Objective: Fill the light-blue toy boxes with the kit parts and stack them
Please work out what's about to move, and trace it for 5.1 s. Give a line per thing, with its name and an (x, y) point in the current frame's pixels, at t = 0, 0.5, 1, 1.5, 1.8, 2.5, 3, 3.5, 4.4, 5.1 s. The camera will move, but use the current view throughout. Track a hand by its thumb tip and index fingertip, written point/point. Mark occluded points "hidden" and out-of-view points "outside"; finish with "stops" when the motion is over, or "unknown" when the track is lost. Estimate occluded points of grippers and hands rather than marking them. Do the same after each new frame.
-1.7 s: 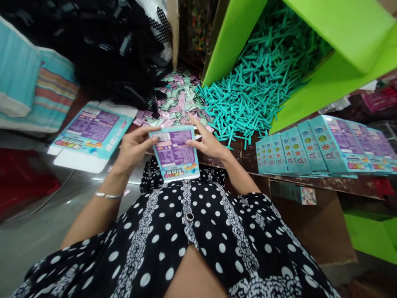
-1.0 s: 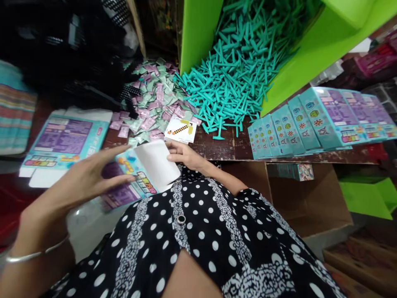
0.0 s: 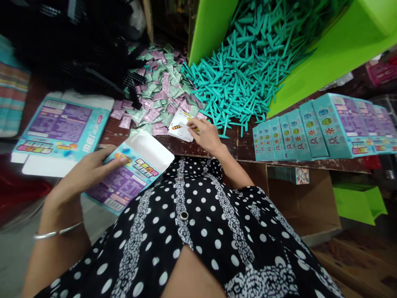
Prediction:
light-blue toy box: (126, 175) (119, 174) (89, 205) (76, 209) (96, 174) (128, 154) (136, 156) (126, 157) (109, 159) (126, 143)
white card with pickaxe picture: (181, 125) (229, 112) (164, 116) (132, 124) (118, 91) hidden hidden hidden hidden hidden
teal T-shaped plastic tool: hidden hidden hidden hidden hidden (226, 111) (222, 98) hidden hidden hidden
black perforated plastic plate: hidden hidden hidden hidden hidden hidden hidden (123, 85) (106, 37) hidden
left hand: (129, 157)/(125, 158) (118, 157)/(113, 158) (103, 175)/(101, 176) (89, 180)/(88, 181) (87, 155)/(81, 162) (127, 135)/(119, 141) (136, 137)/(129, 140) unknown
right hand: (189, 128)/(186, 124) (235, 113)/(227, 111) (163, 118)/(154, 115) (134, 140)/(134, 144) (137, 98)/(136, 104) (219, 111)/(219, 114) (212, 104)/(213, 117) (120, 90)/(124, 89) (110, 49)/(101, 45) (137, 105)/(138, 110)

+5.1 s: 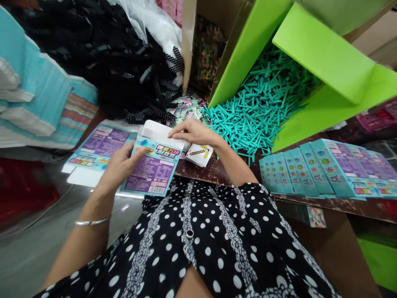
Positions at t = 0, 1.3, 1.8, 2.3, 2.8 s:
light-blue toy box: (153, 164) (143, 165) (163, 163) (174, 159) (184, 176)
left hand: (145, 149)/(141, 155) (144, 144)/(139, 153) (163, 145)/(159, 149) (167, 143)/(162, 146) (170, 150)/(170, 155)
right hand: (172, 136)/(170, 139) (205, 58)/(203, 54) (204, 102)/(200, 92) (193, 119)/(192, 126) (200, 150)/(195, 155)

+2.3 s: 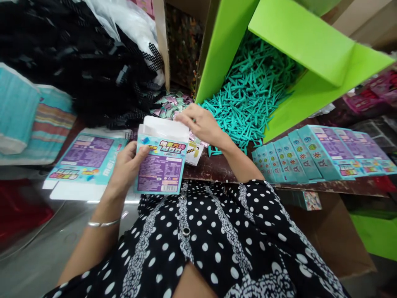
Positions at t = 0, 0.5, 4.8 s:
light-blue toy box: (161, 161) (174, 177) (375, 143)
light-blue toy box: (86, 161) (86, 161) (140, 205)
left hand: (151, 145)/(148, 148) (156, 153)/(157, 158) unknown
right hand: (175, 118)/(176, 125) (187, 149)/(183, 155) (166, 227)/(155, 208)

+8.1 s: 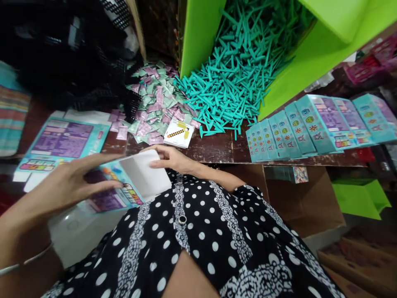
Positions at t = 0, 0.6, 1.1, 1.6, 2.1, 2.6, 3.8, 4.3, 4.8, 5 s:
light-blue toy box: (121, 182) (113, 192) (112, 192) (120, 179) (111, 190) (120, 177) (120, 174) (121, 168) (123, 161) (127, 157)
white card with pickaxe picture: (179, 133) (179, 133) (165, 132) (99, 142) hidden hidden hidden hidden hidden hidden
small pastel sachet: hidden hidden hidden hidden (149, 127) (158, 113) hidden hidden hidden hidden
teal T-shaped plastic tool: hidden hidden hidden hidden hidden hidden (120, 73) (100, 44) (114, 83) (111, 95)
black perforated plastic plate: hidden hidden hidden hidden hidden hidden (131, 105) (105, 57) (114, 123) hidden
left hand: (121, 183)/(113, 160) (113, 175)/(110, 174) (111, 176)/(111, 173) (115, 163)/(114, 166) (111, 169)/(111, 175) (117, 160)/(113, 166) (115, 154)/(113, 162) unknown
right hand: (147, 164)/(142, 154) (180, 146)/(178, 135) (182, 144)/(180, 138) (145, 137)/(147, 140) (153, 135)/(153, 139) (162, 121)/(161, 124) (122, 94)/(124, 86) (94, 70)/(102, 66) (108, 108)/(106, 99) (111, 109)/(117, 113)

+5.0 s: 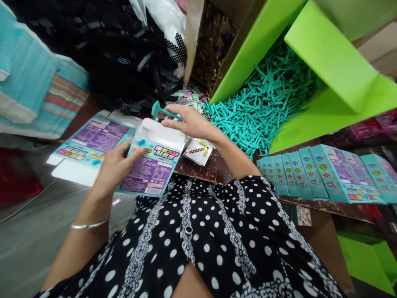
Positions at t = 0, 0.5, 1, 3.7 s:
light-blue toy box: (152, 163) (152, 161) (153, 167) (160, 171)
left hand: (145, 148)/(135, 156) (145, 146)/(141, 151) (152, 146)/(151, 153) (152, 146)/(152, 145)
right hand: (159, 123)/(161, 126) (150, 115)/(148, 120) (199, 92)/(200, 92) (160, 136)/(164, 133)

